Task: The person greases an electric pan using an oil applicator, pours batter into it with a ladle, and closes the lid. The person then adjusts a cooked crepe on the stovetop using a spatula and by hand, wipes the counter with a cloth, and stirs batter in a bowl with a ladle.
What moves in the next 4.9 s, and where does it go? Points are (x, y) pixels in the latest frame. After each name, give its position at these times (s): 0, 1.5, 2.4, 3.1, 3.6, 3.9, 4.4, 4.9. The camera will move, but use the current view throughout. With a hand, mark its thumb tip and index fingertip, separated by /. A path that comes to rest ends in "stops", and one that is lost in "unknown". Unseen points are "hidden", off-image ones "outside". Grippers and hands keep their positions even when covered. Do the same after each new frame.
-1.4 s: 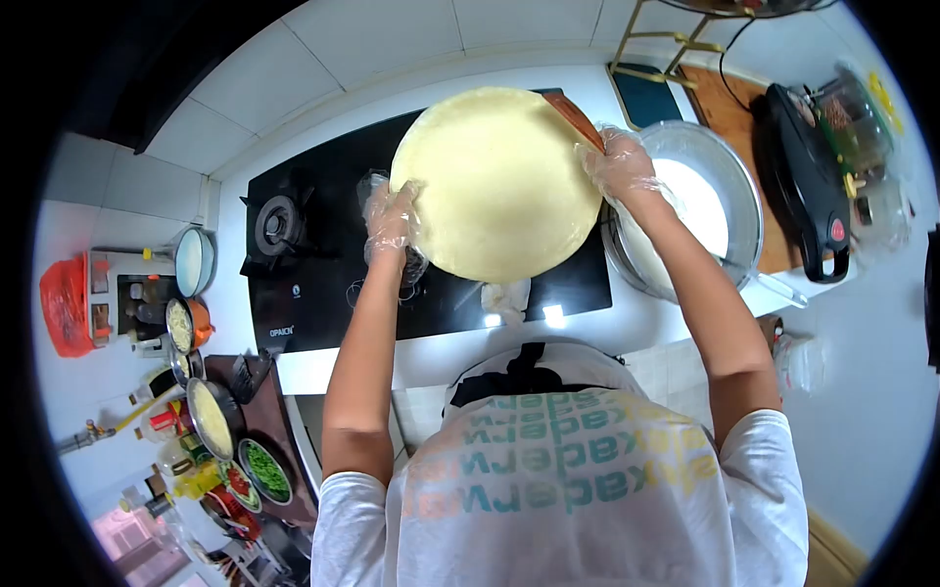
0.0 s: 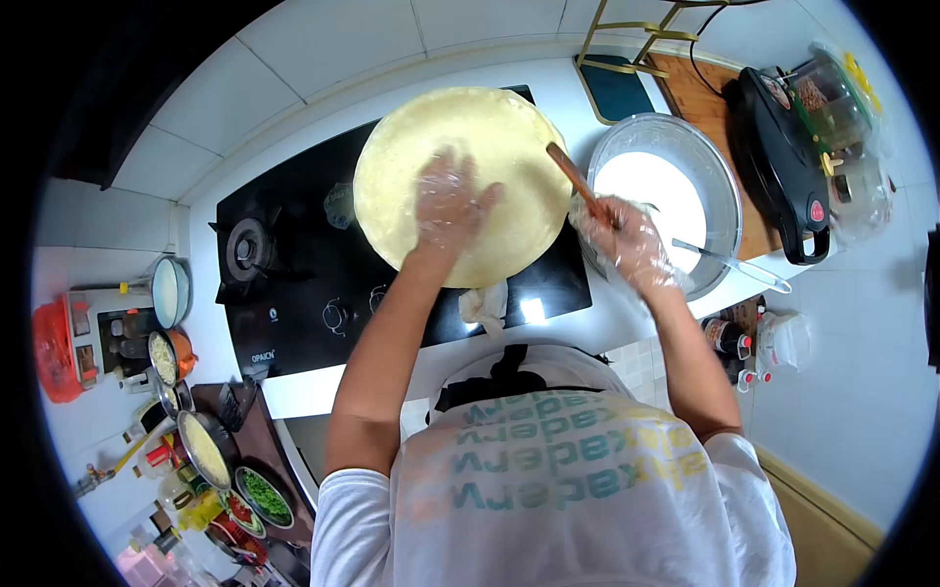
large round yellow crepe: (463, 186) (475, 171) (475, 175) (468, 181) stops
wooden spatula: (579, 182) (660, 197) (654, 192) (571, 151) (513, 253) (508, 249) stops
left hand: (492, 191)/(468, 160) (538, 250)/(557, 210) (554, 202)/(548, 168) (467, 141)/(455, 109) (500, 146)/(508, 119) (458, 115)/(450, 88) (486, 115)/(471, 78) (478, 85)/(469, 66)
right hand: (584, 217)/(589, 210) (646, 230)/(651, 214) (644, 224)/(647, 208) (573, 190)/(575, 170) (544, 266)/(534, 237) (540, 261)/(531, 235) stops

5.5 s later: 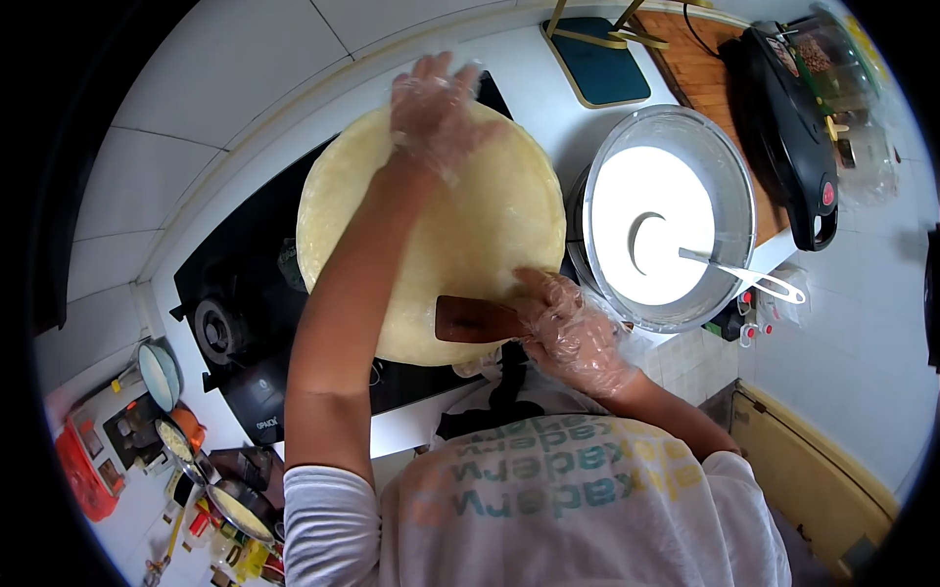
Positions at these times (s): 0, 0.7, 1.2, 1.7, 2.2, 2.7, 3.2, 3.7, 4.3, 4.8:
large round yellow crepe: (436, 230) (432, 232) (418, 258) (413, 260) (416, 259) (415, 264) (417, 252) (419, 249) (422, 245) (425, 239)
wooden spatula: (493, 321) (507, 294) (530, 237) (471, 206) (483, 226) stops
left hand: (497, 126)/(471, 64) (404, 160)/(393, 116) (369, 323)/(339, 294) (344, 348)/(308, 333) (338, 301)/(322, 291) (328, 318)/(313, 301) (328, 318)/(333, 302) (325, 316)/(335, 302) (297, 312)/(321, 294) (284, 316)/(284, 276)
right hand: (531, 332)/(522, 307) (547, 323)/(538, 293) (553, 310)/(545, 272) (489, 258)/(496, 231) (493, 368)/(461, 350) (490, 360)/(457, 347) (491, 358)/(455, 343) (492, 357)/(458, 339) (496, 352)/(467, 326) (494, 355)/(467, 325)

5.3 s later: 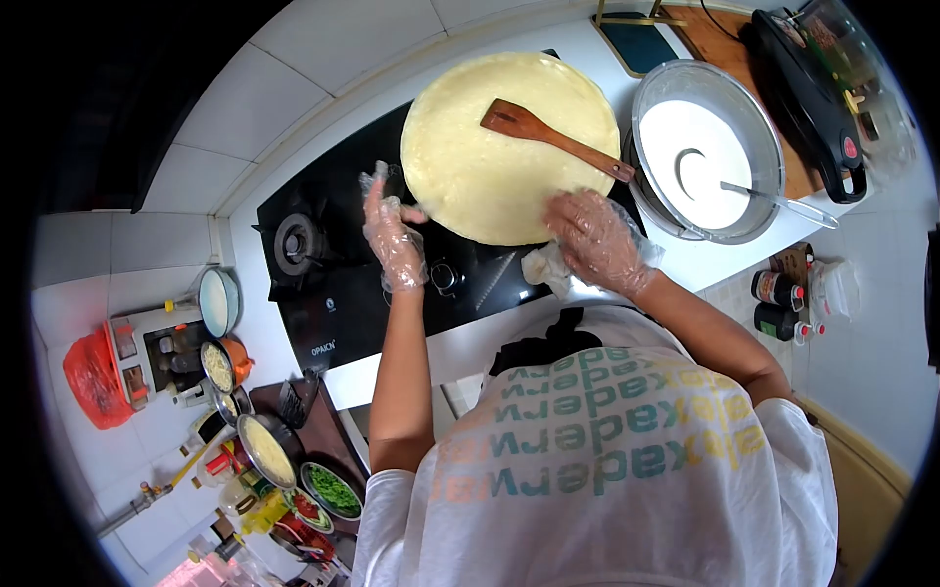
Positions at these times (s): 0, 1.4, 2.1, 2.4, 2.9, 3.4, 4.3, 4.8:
white wiping cloth: (545, 267) (543, 264) (562, 231) (635, 253) (769, 246) (716, 257) (614, 289) (509, 342)
left hand: (400, 198)/(391, 176) (485, 248)/(479, 211) (473, 290)/(472, 264) (483, 286)/(487, 264) (472, 292)/(478, 274) (506, 277)/(513, 260) (486, 368)/(480, 383) (444, 424)/(442, 435)
right hand: (571, 252)/(549, 221) (577, 290)/(557, 277) (576, 254)/(564, 245) (647, 275)/(639, 261) (770, 246)/(768, 245) (730, 268)/(723, 264) (625, 298)/(619, 287) (526, 351)/(515, 347)

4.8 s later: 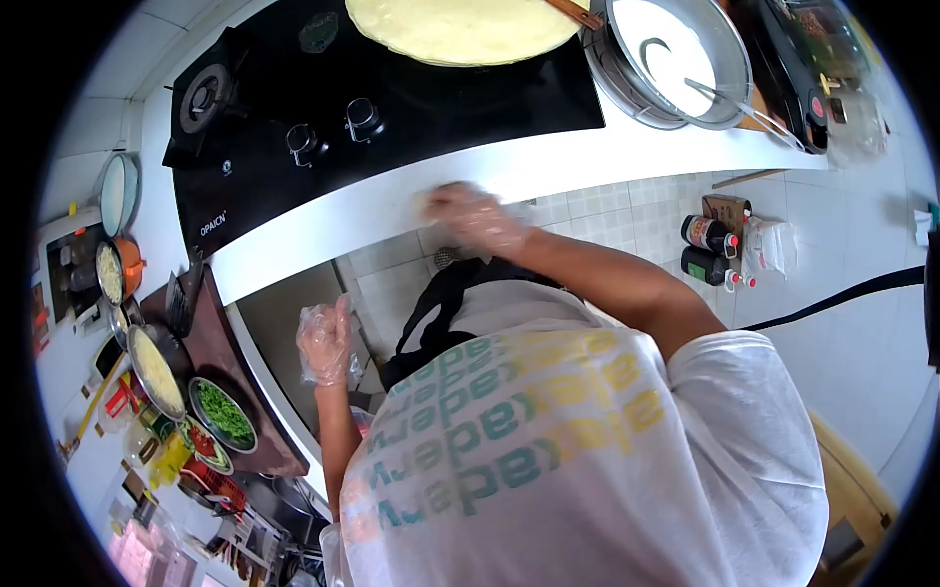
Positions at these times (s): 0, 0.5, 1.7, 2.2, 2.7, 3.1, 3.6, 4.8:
white wiping cloth: (429, 207) (488, 171) (493, 154) (620, 158) (634, 144) (393, 201) (347, 212) (231, 247)
left hand: (343, 302)/(339, 320) (350, 296)/(342, 310) (354, 300)/(347, 320) (363, 288)/(358, 302) (414, 262)/(409, 261) (401, 217)/(385, 198) (364, 223)/(352, 217) (237, 248)/(235, 251)
right hand: (450, 212)/(437, 207) (499, 184)/(488, 172) (498, 166)/(490, 158) (620, 168)/(617, 159) (633, 146)/(632, 141) (416, 202)/(416, 201) (416, 229)/(421, 232) (432, 254)/(438, 255)

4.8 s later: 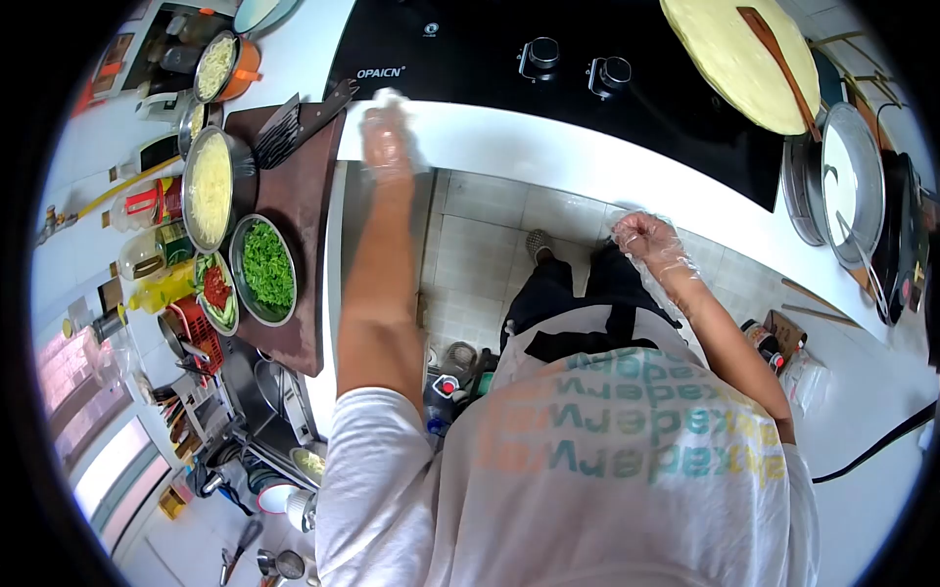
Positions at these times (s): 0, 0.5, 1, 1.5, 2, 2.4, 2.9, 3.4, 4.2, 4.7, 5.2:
white wiping cloth: (388, 106) (366, 214) (536, 119) (498, 75) (538, 100) (481, 32) (596, 57) (636, 74) (642, 82) (712, 188) (755, 284)
left hand: (395, 110)/(387, 112) (360, 193)/(363, 192) (544, 146)/(539, 135) (499, 78)/(501, 80) (530, 112)/(535, 105) (483, 29)/(477, 28) (591, 51)/(594, 52) (646, 58)/(637, 53) (649, 107)/(646, 99) (715, 190)/(725, 183) (767, 272)/(766, 269)
right hand: (618, 232)/(619, 237) (655, 239)/(657, 246) (708, 250)/(704, 252) (740, 269)/(733, 271) (752, 244)/(746, 248) (766, 240)/(761, 244) (777, 237)/(772, 240) (774, 248)/(769, 249) (778, 254)/(773, 257) (789, 277)/(784, 281) (798, 290)/(792, 290)

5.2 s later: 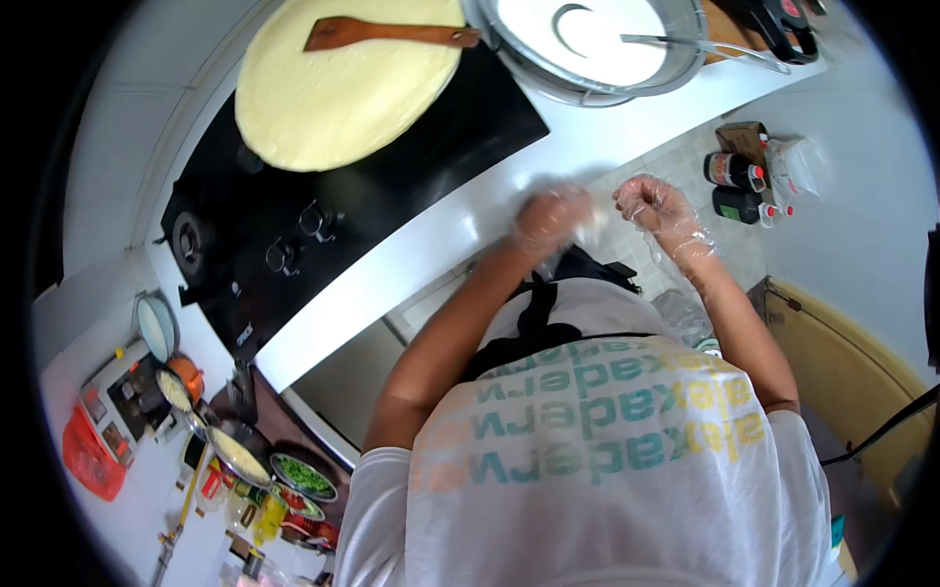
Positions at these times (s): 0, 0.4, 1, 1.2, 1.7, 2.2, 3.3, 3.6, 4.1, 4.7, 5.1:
white wiping cloth: (586, 223) (484, 204) (278, 395) (302, 386) (331, 301) (414, 251) (575, 139) stops
metal ladle: (655, 40) (655, 40) (655, 40) (655, 40) (655, 40) (655, 40) (687, 36) (714, 24) (714, 6) (709, 44) (681, 33)
left hand: (580, 209)/(580, 204) (472, 222)/(473, 206) (271, 397)/(276, 392) (316, 386)/(300, 390) (339, 308)/(340, 301) (412, 276)/(413, 268) (553, 86)/(538, 88) (572, 63)/(551, 58) (599, 68)/(557, 50) (595, 67)/(564, 53) (530, 36)/(542, 57)
right hand: (619, 200)/(618, 202) (547, 227)/(550, 229) (436, 312)/(447, 310) (452, 310)/(466, 301) (493, 289)/(498, 283) (635, 186)/(631, 188) (750, 42)/(735, 37) (778, 52)/(771, 41) (770, 45)/(759, 33) (766, 56)/(756, 54) (754, 22)/(735, 28)

